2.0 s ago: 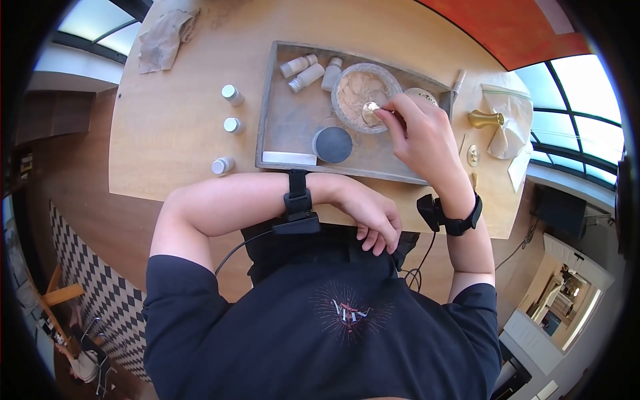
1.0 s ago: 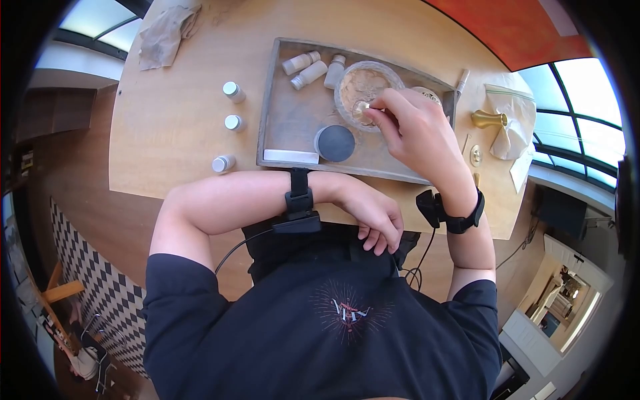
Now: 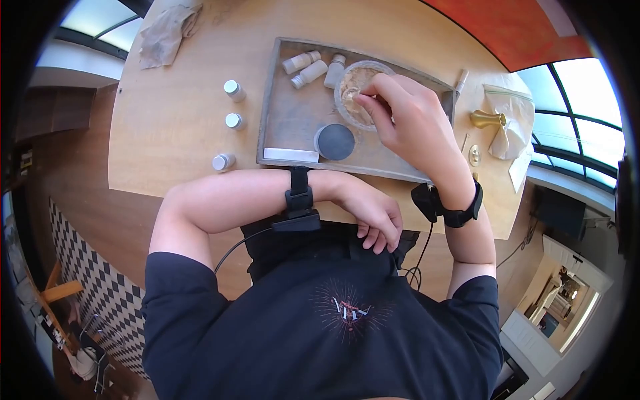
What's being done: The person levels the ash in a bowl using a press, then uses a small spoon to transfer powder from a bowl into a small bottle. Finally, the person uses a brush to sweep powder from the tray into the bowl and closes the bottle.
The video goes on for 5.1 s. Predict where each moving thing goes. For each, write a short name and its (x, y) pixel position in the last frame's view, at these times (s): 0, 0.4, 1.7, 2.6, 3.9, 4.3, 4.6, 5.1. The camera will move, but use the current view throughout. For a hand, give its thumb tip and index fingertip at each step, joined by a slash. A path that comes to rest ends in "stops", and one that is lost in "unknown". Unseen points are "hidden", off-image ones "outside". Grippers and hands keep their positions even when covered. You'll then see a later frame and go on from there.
brass ash press: (353, 98) hidden (353, 91) (365, 82) (382, 103) (378, 111) (374, 106) (361, 100)
right hand: (362, 99)/(374, 97) (358, 98)/(368, 94) (358, 83)/(366, 79) (375, 76)/(383, 75) (391, 97)/(399, 97) (387, 109)/(396, 110) (384, 106)/(395, 107) (370, 100)/(382, 100)

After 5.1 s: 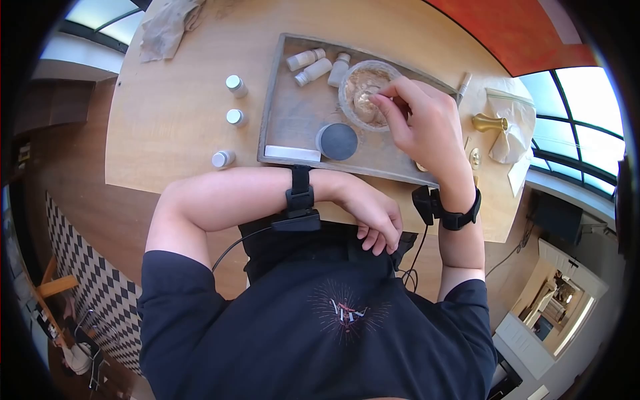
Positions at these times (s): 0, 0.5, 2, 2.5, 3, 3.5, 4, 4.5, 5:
brass ash press: (366, 100) (364, 80) (367, 103) (363, 95) (374, 77) (383, 109) (375, 86) (396, 92) (399, 89)
right hand: (376, 100)/(388, 101) (374, 76)/(384, 76) (380, 97)/(388, 98) (373, 93)/(383, 93) (382, 71)/(391, 72) (394, 104)/(404, 108) (382, 80)/(393, 83) (413, 80)/(414, 97) (417, 79)/(416, 94)

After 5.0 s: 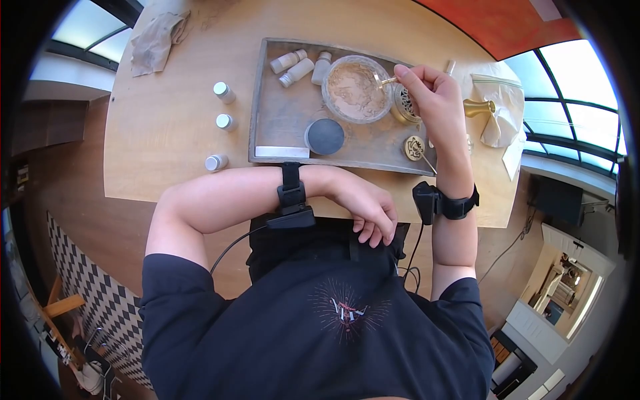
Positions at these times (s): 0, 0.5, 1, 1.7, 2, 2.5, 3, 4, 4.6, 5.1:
brass ash press: (380, 81) (375, 89) (475, 144) (442, 139) stops
small white bottle: (217, 162) (217, 162) (217, 162) (217, 162) (217, 162) (217, 162) (219, 183) (377, 236) (369, 215) (365, 214)
small silver bottle cap: (211, 163) (211, 163) (211, 163) (211, 163) (211, 163) (211, 163) (209, 184) (405, 235) (423, 226) (448, 166)
left hand: (390, 239)/(381, 245) (388, 239)/(381, 245) (390, 237)/(383, 244) (390, 247)/(388, 241) (361, 244)/(365, 235) (221, 190)/(217, 177) (239, 185)/(224, 174) (378, 242)/(383, 222) (362, 215)/(367, 212) (360, 215)/(365, 211)
right hand: (396, 68)/(397, 84) (391, 77)/(392, 87) (491, 143)/(482, 148) (454, 140)/(456, 140) (472, 179)/(465, 169) (448, 194)/(446, 184) (450, 199)/(448, 194) (397, 243)/(409, 230) (429, 228)/(432, 218) (453, 168)/(457, 161)

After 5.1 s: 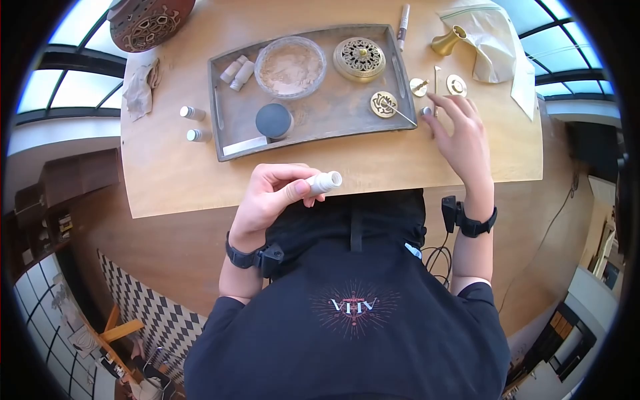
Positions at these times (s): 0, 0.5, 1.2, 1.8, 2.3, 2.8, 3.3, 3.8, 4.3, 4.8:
small white bottle: (321, 183) (302, 174) (291, 170) (264, 126) (249, 52) (248, 38) (266, 38) (265, 39) stops
small brass spoon: (401, 114) (392, 107) (402, 108) (434, 107) (313, 55) (316, 45) (312, 49) (313, 52) stops
left hand: (308, 184)/(324, 181) (286, 174)/(303, 173) (274, 171)/(293, 165) (246, 133)/(262, 124) (242, 62)/(242, 46) (237, 47)/(242, 31) (256, 46)/(253, 37) (249, 46)/(251, 31) (251, 41)/(249, 34) (248, 45)/(248, 37)
right hand: (432, 112)/(434, 103) (407, 112)/(412, 112) (421, 118)/(430, 120) (442, 111)/(444, 119) (331, 45)/(340, 54) (329, 39)/(336, 52) (320, 39)/(334, 52) (327, 52)/(329, 49) stops

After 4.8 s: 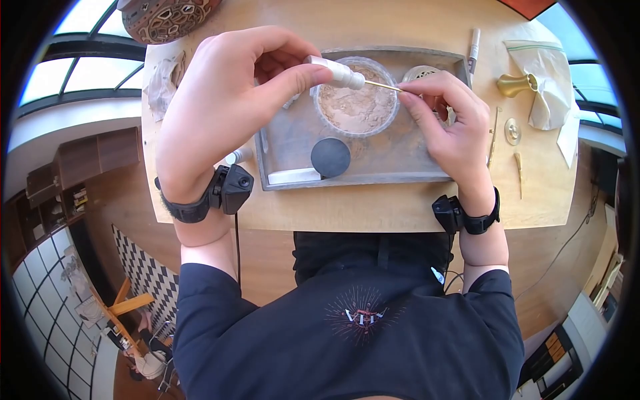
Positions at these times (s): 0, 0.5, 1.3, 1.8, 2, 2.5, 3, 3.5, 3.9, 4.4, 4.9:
left hand: (317, 76)/(314, 59) (321, 81)/(309, 70) (317, 71)/(303, 72) stops
right hand: (405, 96)/(407, 90) (396, 102)/(397, 95) (396, 100)/(398, 96) (391, 102)/(395, 98) (390, 105)/(396, 100) (391, 104)/(397, 100) (397, 99)/(404, 96) (395, 99)/(403, 95) (397, 98)/(404, 95) (397, 99)/(401, 97) (397, 89)/(401, 89)

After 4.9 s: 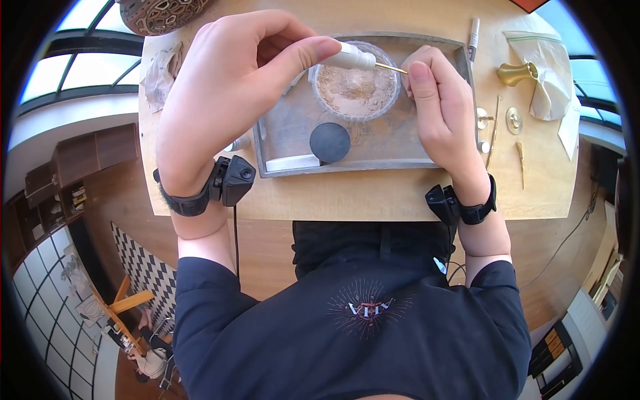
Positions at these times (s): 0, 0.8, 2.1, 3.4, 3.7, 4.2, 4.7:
small white bottle: (348, 57) (333, 54) (336, 53) (331, 54) (339, 51) (335, 45) (330, 46)
small brass spoon: (389, 68) (374, 64) (378, 64) (373, 67) (381, 66) (378, 61) (375, 61)
left hand: (317, 49)/(306, 48) (321, 38)/(291, 58) (315, 47)/(296, 50) (325, 37)/(296, 59) (315, 47)/(304, 44) (307, 52)/(316, 26) (304, 42)/(289, 39)

